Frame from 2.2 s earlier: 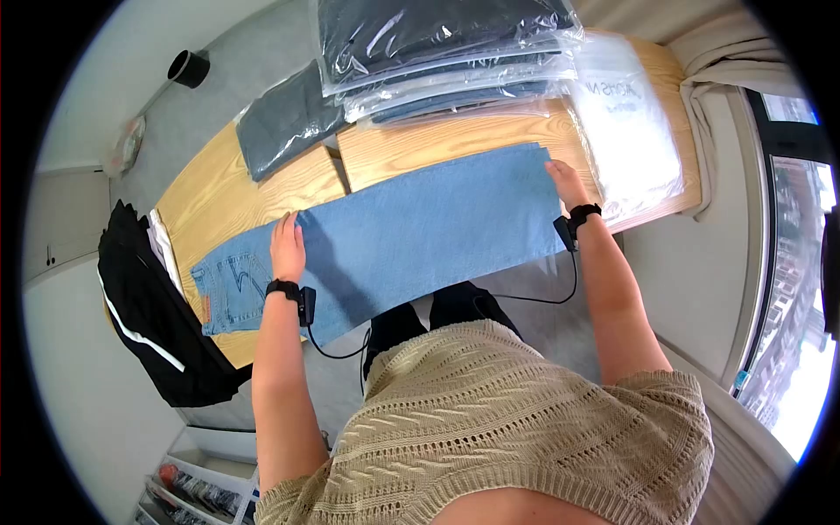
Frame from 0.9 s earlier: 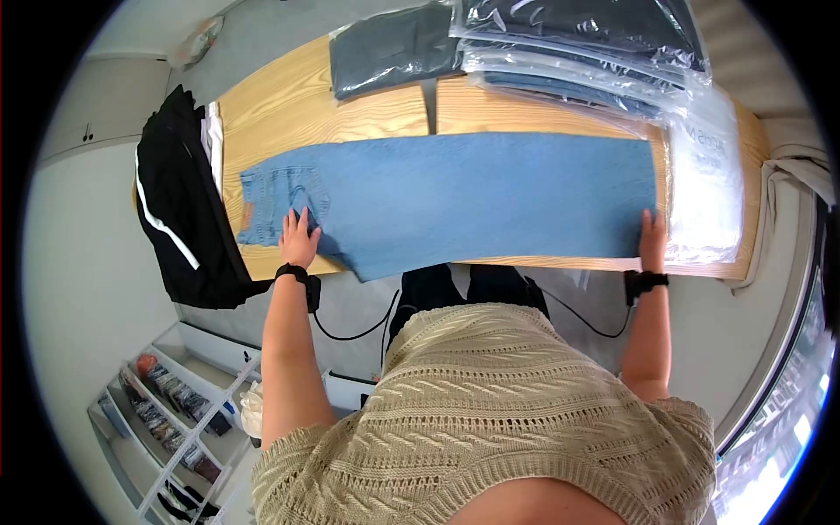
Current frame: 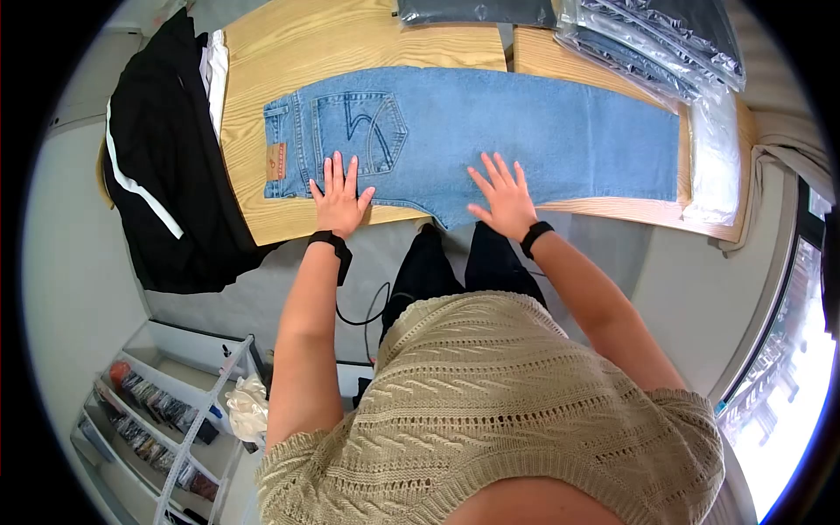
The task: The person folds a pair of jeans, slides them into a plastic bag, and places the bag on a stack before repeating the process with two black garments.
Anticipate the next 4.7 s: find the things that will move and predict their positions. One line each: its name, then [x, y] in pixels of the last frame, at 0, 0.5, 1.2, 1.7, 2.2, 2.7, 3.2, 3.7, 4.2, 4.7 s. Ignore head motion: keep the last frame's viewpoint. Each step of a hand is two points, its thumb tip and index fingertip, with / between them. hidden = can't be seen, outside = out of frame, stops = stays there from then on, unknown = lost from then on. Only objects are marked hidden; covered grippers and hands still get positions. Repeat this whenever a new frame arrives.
light blue jeans: [466, 138] [473, 139] [472, 142] [467, 139] [454, 135] [438, 135] [463, 131] [506, 140] [523, 143] [529, 137]
left hand: [371, 185]/[353, 154] [423, 206]/[436, 181] [377, 199]/[384, 180] [374, 185]/[360, 190] [374, 192]/[360, 189] [289, 211]/[291, 199] [437, 189]/[443, 160] [454, 196]/[456, 160] unknown
right hand: [473, 200]/[470, 165] [480, 217]/[466, 193] [546, 193]/[540, 176] [526, 167]/[535, 164] [444, 151]/[463, 148] [440, 146]/[463, 150] [444, 145]/[464, 148] [560, 176]/[569, 187] [659, 190]/[672, 194] [681, 178]/[674, 175]

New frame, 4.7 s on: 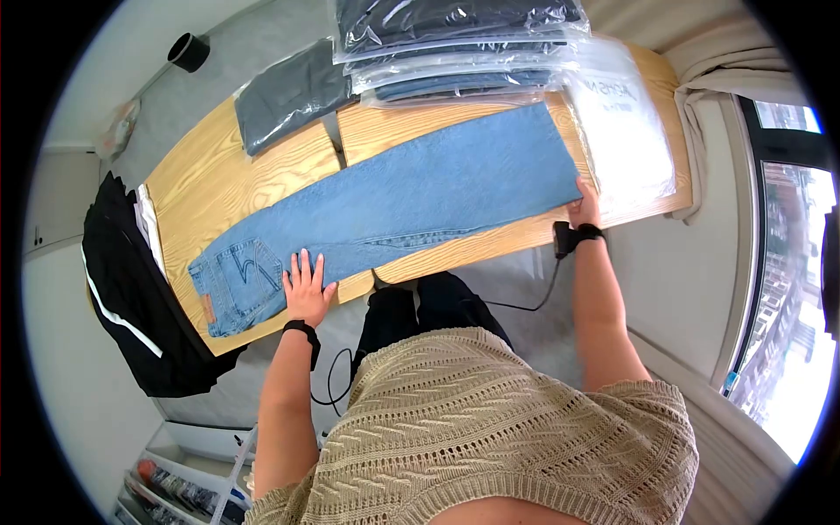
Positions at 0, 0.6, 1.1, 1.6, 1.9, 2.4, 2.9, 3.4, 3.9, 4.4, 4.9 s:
light blue jeans: [394, 207] [371, 218] [301, 250] [290, 252] [290, 252] [290, 252] [303, 242] [274, 254] [372, 215] stops
left hand: [331, 282]/[319, 252] [331, 282]/[318, 252] [327, 285]/[313, 256] [323, 287]/[315, 269] [317, 288]/[307, 257] [246, 300]/[238, 281] [207, 314]/[216, 310] [199, 290]/[202, 285] [321, 245]/[324, 225] [340, 286]/[328, 249] [326, 285]/[319, 256]
right hand: [577, 175]/[572, 174] [526, 183]/[523, 185] [376, 268]/[347, 245] [384, 264]/[353, 240] [376, 266]/[347, 242] [321, 289]/[313, 259] unknown

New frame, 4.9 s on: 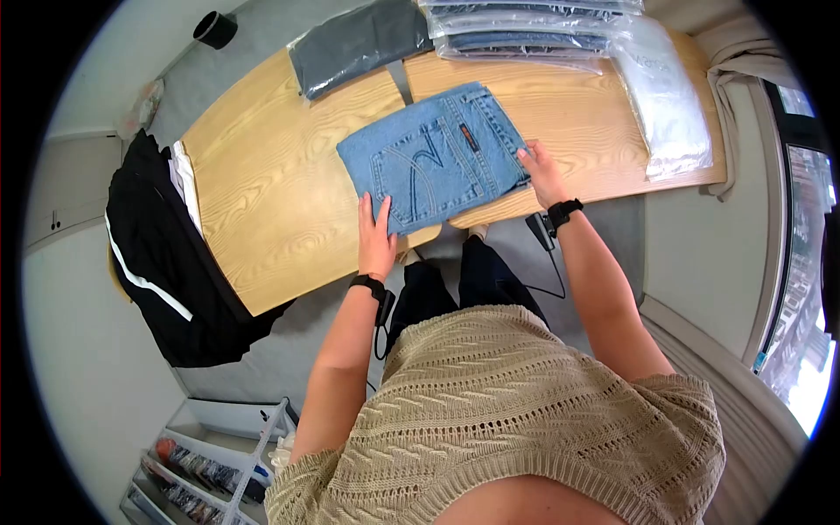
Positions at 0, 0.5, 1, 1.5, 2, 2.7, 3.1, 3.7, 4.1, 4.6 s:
clear plastic bag: hidden hidden hidden hidden hidden [665, 91] [679, 95] [483, 191] [323, 196] [277, 204]
left hand: [390, 228]/[387, 194] [419, 227]/[412, 187] [416, 208]/[413, 177] [432, 212]/[429, 174] [430, 208]/[422, 172] [429, 207]/[420, 171] [430, 206]/[422, 171] [427, 162]/[431, 148] [234, 199]/[250, 190] [201, 233]/[206, 226]
right hand: [518, 149]/[515, 144] [488, 194]/[485, 155] [474, 172]/[458, 153] [486, 181]/[472, 144] [495, 162]/[493, 133] [644, 125]/[646, 125] [679, 115]/[671, 116] [424, 278]/[424, 271] [398, 215]/[394, 208] [474, 182]/[476, 187]

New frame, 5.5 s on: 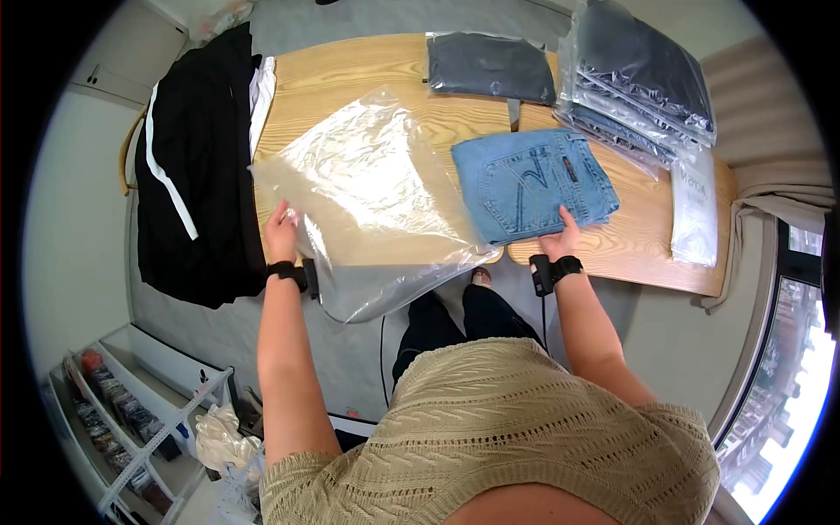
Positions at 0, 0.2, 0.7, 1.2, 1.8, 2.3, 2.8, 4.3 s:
light blue jeans: [534, 184] [557, 188] [549, 185] [549, 185] [557, 191] [581, 188] [604, 218] [501, 258]
clear plastic bag: [371, 203] [385, 181] [375, 178] [359, 169] [384, 167] [389, 169] [412, 167] [428, 162]
left hand: [290, 212]/[288, 199] [303, 176]/[295, 163] [295, 170]/[287, 160] [269, 268]/[258, 257] [397, 274]/[397, 251] [403, 266]/[399, 262] [450, 235]/[446, 237] [439, 253]/[447, 223]
right hand: [561, 201]/[552, 196] [581, 208]/[575, 204] [426, 256]/[411, 224] [414, 226]/[397, 202] [582, 220]/[577, 221] [611, 198]/[605, 188] [648, 248]/[637, 221] [529, 246]/[511, 232]

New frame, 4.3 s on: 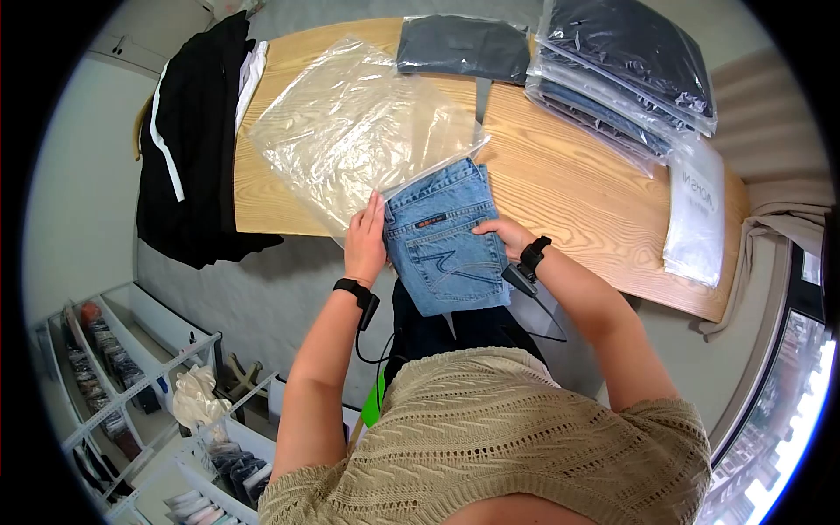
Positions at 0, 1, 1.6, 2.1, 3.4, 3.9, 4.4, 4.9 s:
light blue jeans: [445, 239] [422, 222] [393, 188] [387, 184] [311, 115] [334, 114] [334, 114] [338, 127]
clear plastic bag: [365, 134] [355, 135] [340, 135] [336, 136] [324, 154] [346, 158] [350, 168] [363, 185]
left hand: [373, 226]/[380, 195] [349, 248]/[324, 214] [340, 265]/[325, 232] [331, 259]/[306, 229] [327, 290]/[312, 253] [315, 298]/[310, 266] [296, 276]/[293, 261] [313, 280]/[316, 290]
right hand: [473, 228]/[459, 213] [449, 196]/[436, 202] [431, 157]/[420, 157] [425, 149]/[415, 148] [330, 114]/[321, 112] [351, 173]/[355, 159] [449, 166]/[454, 170] [480, 210]/[485, 221]

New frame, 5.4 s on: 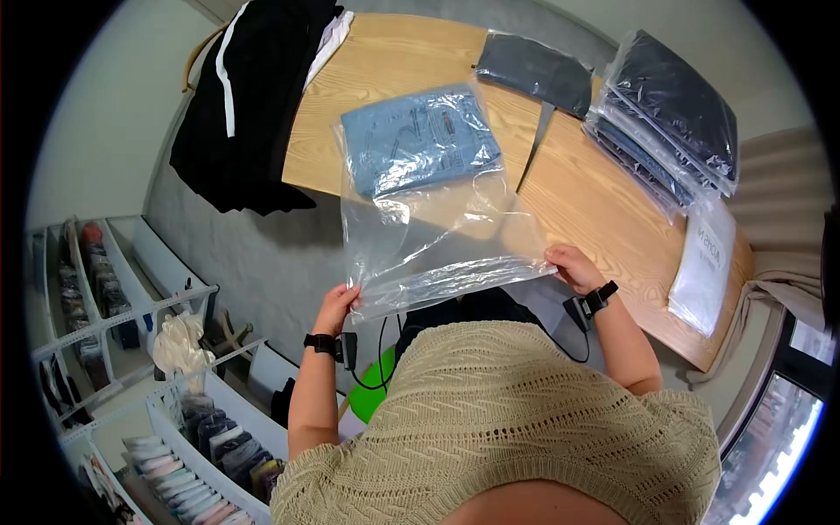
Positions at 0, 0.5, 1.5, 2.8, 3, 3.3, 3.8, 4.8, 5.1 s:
clear plastic bag: [437, 203] [430, 182] [416, 150] [418, 148] [418, 149] [416, 148] [414, 139] stops
left hand: [356, 283]/[358, 291] [339, 222]/[344, 199] [342, 178]/[354, 183] [329, 182]/[339, 191] [338, 187]/[345, 198] [337, 187]/[340, 193] [397, 163]/[395, 136] stops
right hand: [548, 247]/[545, 256] [531, 197]/[511, 175] [502, 149]/[498, 162] [515, 155]/[512, 167] [511, 159]/[512, 169] [436, 166]/[441, 143] [415, 153]/[415, 128] [493, 147]/[504, 128] [408, 150]/[407, 127]

